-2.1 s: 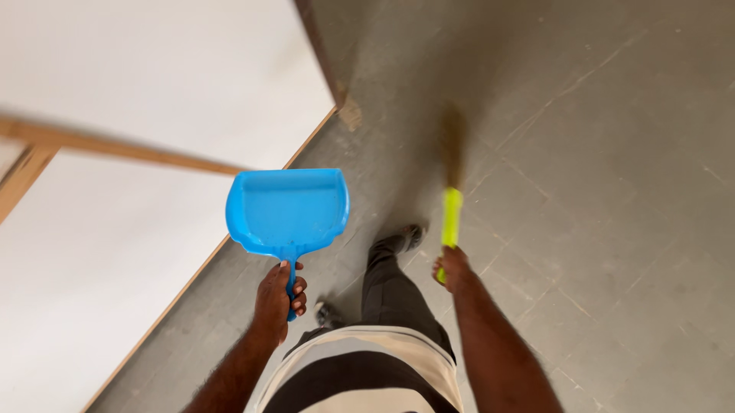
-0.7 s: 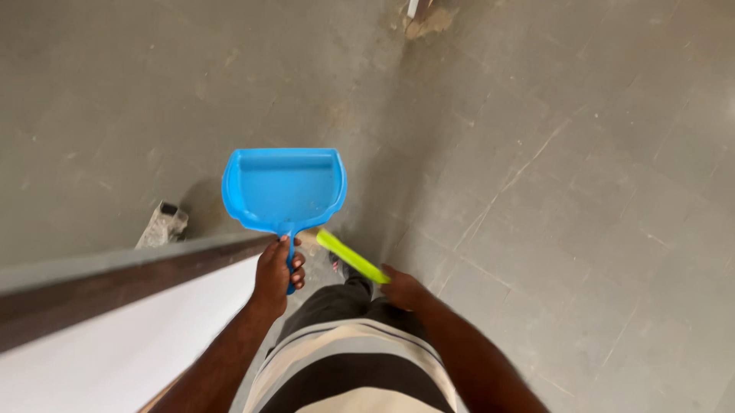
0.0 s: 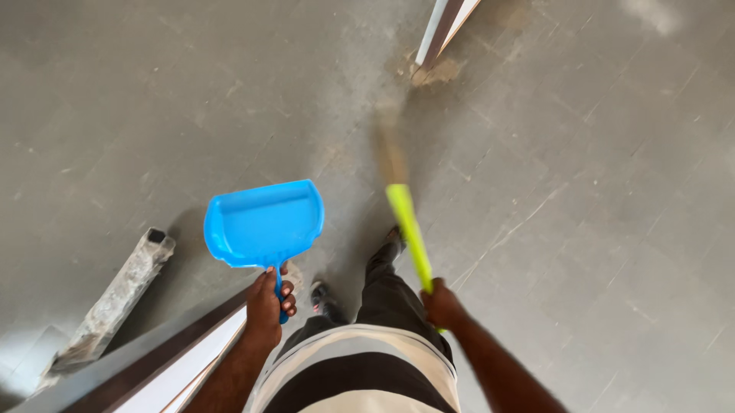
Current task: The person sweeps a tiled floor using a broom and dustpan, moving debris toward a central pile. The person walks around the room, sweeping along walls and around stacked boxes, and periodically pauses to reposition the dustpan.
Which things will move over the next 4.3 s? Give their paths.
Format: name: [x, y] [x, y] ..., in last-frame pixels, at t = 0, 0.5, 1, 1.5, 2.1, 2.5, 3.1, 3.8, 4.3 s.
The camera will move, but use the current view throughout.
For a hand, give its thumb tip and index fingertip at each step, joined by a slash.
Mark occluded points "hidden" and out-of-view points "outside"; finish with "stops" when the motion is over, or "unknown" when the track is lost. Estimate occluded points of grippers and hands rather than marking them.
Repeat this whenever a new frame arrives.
blue plastic dustpan: [265, 227] [296, 179] [257, 187] [181, 178] [67, 179] [25, 201] outside outside outside
grass broom with lime-green handle: [399, 196] [402, 159] [416, 146] [277, 162] [247, 66] [149, 136] [64, 131] outside outside
left hand: [271, 267]/[286, 272] [304, 222]/[318, 228] [268, 223]/[290, 226] [204, 212]/[226, 213] [99, 200]/[125, 200] [58, 217]/[87, 212] outside outside outside
right hand: [422, 290]/[432, 284] [411, 213]/[412, 209] [455, 229]/[462, 205] [338, 187]/[331, 173] [308, 122]/[314, 102] [194, 138]/[201, 134] [107, 100]/[108, 101] [28, 140]/[27, 140] outside

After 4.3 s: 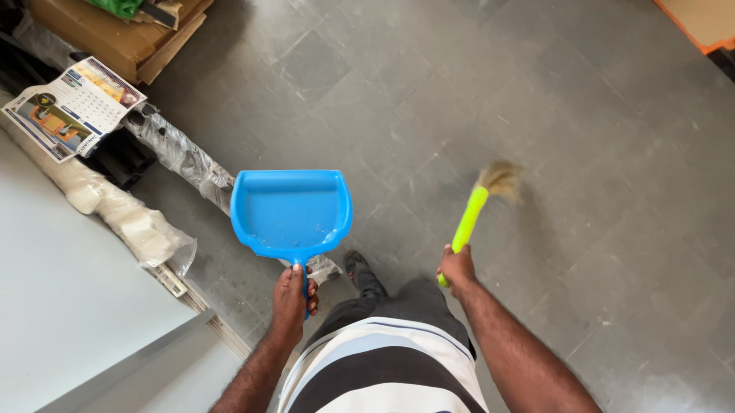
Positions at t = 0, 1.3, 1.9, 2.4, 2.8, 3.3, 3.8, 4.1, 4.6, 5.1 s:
blue plastic dustpan: [292, 217] outside outside outside outside outside outside outside outside outside
grass broom with lime-green handle: [478, 197] outside outside outside outside outside outside outside outside outside
left hand: [296, 265]/[310, 273] [254, 30]/[271, 42] outside outside outside outside outside outside outside outside
right hand: [447, 245]/[454, 248] [385, 56]/[391, 47] [283, 0]/outside outside outside outside outside/[416, 11] outside outside outside

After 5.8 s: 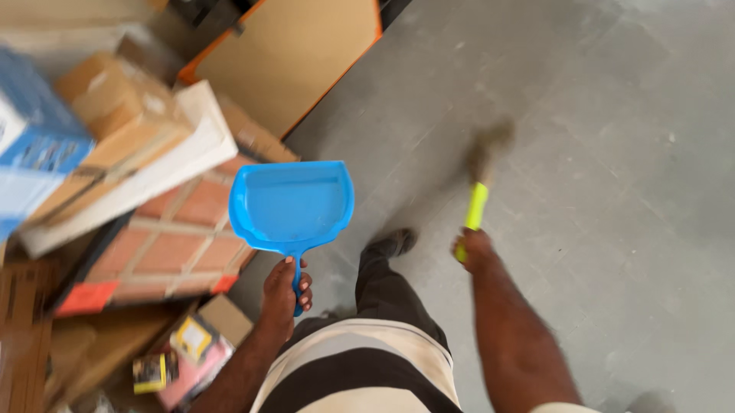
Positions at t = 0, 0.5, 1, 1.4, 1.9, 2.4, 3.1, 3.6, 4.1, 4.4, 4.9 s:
blue plastic dustpan: [292, 210] [382, 124] [448, 40] outside outside outside outside outside outside outside outside
grass broom with lime-green handle: [479, 193] [441, 190] [575, 226] [442, 56] [512, 14] outside [628, 59] [653, 174] [581, 176] [679, 169] [650, 248]
left hand: [289, 260]/[304, 268] [363, 171]/[370, 185] [417, 78]/[419, 99] outside/[411, 12] outside outside outside outside outside outside outside
right hand: [462, 226]/[462, 227] [442, 264]/[452, 253] [512, 278]/[517, 277] [437, 130]/[446, 126] [479, 85]/[487, 85] [470, 11]/[474, 15] [579, 105]/[585, 114] [593, 178]/[592, 191] [560, 137]/[544, 147] [640, 146]/[632, 147] [613, 176]/[596, 199]

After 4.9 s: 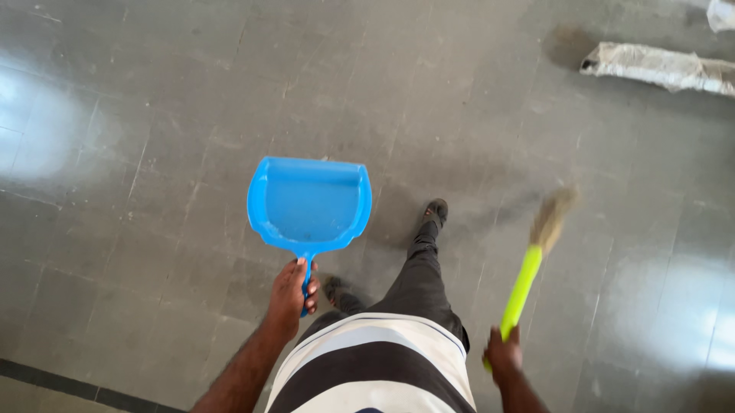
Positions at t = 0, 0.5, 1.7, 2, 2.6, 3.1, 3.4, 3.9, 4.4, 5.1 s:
blue plastic dustpan: [310, 208] [413, 130] [386, 148] [364, 192] [401, 383] [376, 339] [350, 321] [287, 310] [229, 394] outside
grass broom with lime-green handle: [533, 257] [468, 137] [457, 51] [402, 172] [448, 143] [394, 266] [358, 232] [312, 96] [289, 309] [151, 318]
left hand: [303, 261]/[315, 270] [409, 178]/[418, 190] [406, 190]/[418, 197] [395, 230]/[409, 229] [449, 400]/[458, 385] [424, 355]/[433, 341] [399, 332]/[408, 318] [335, 313]/[346, 296] [273, 382]/[282, 361] outside
right hand: [492, 327]/[511, 321] [484, 187]/[486, 188] [503, 126]/[505, 108] [479, 201]/[466, 184] [491, 169]/[492, 168] [436, 257]/[422, 241] [413, 215]/[400, 205] [382, 123]/[377, 115] [324, 254]/[310, 250] [209, 251]/[212, 243]

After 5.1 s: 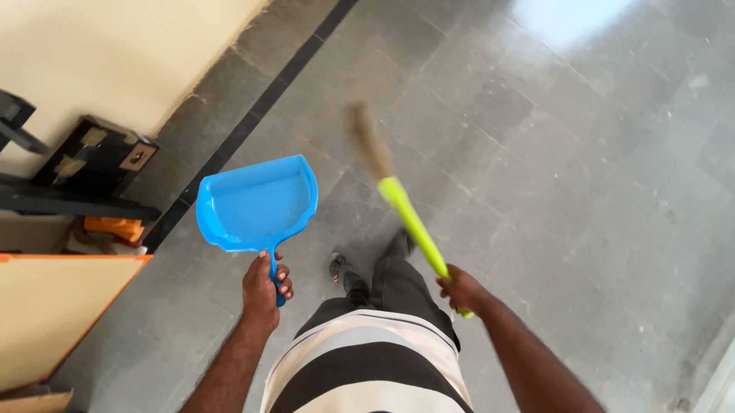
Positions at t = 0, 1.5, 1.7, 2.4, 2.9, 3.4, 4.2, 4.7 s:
blue plastic dustpan: [257, 208] [243, 19] outside outside outside outside outside outside
grass broom with lime-green handle: [392, 189] [307, 73] [354, 38] outside outside outside outside outside
left hand: [263, 251]/[279, 258] [263, 60]/[279, 72] [250, 23]/[266, 39] outside outside outside outside outside
right hand: [437, 277]/[440, 271] [357, 90]/[354, 90] [385, 75]/[386, 77] outside outside outside outside outside

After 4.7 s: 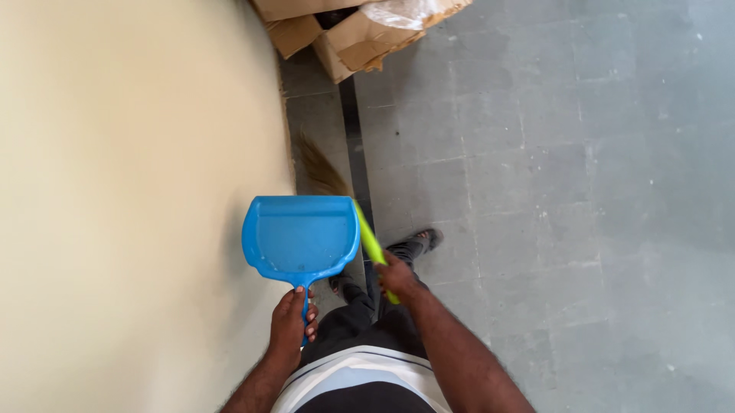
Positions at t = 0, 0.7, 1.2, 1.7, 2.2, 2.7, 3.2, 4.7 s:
blue plastic dustpan: [301, 242] [428, 152] [511, 94] outside outside outside outside outside
grass broom with lime-green handle: [362, 223] [457, 191] [601, 194] [499, 104] [644, 38] outside outside outside
left hand: [300, 288]/[312, 297] [414, 194]/[416, 208] [485, 136]/[482, 155] [517, 30]/[511, 49] outside outside outside outside
right hand: [377, 266]/[381, 252] [467, 253]/[473, 242] [578, 241]/[577, 253] [510, 146]/[511, 144] [612, 102]/[622, 105] [607, 10]/[606, 10] [733, 76]/outside outside

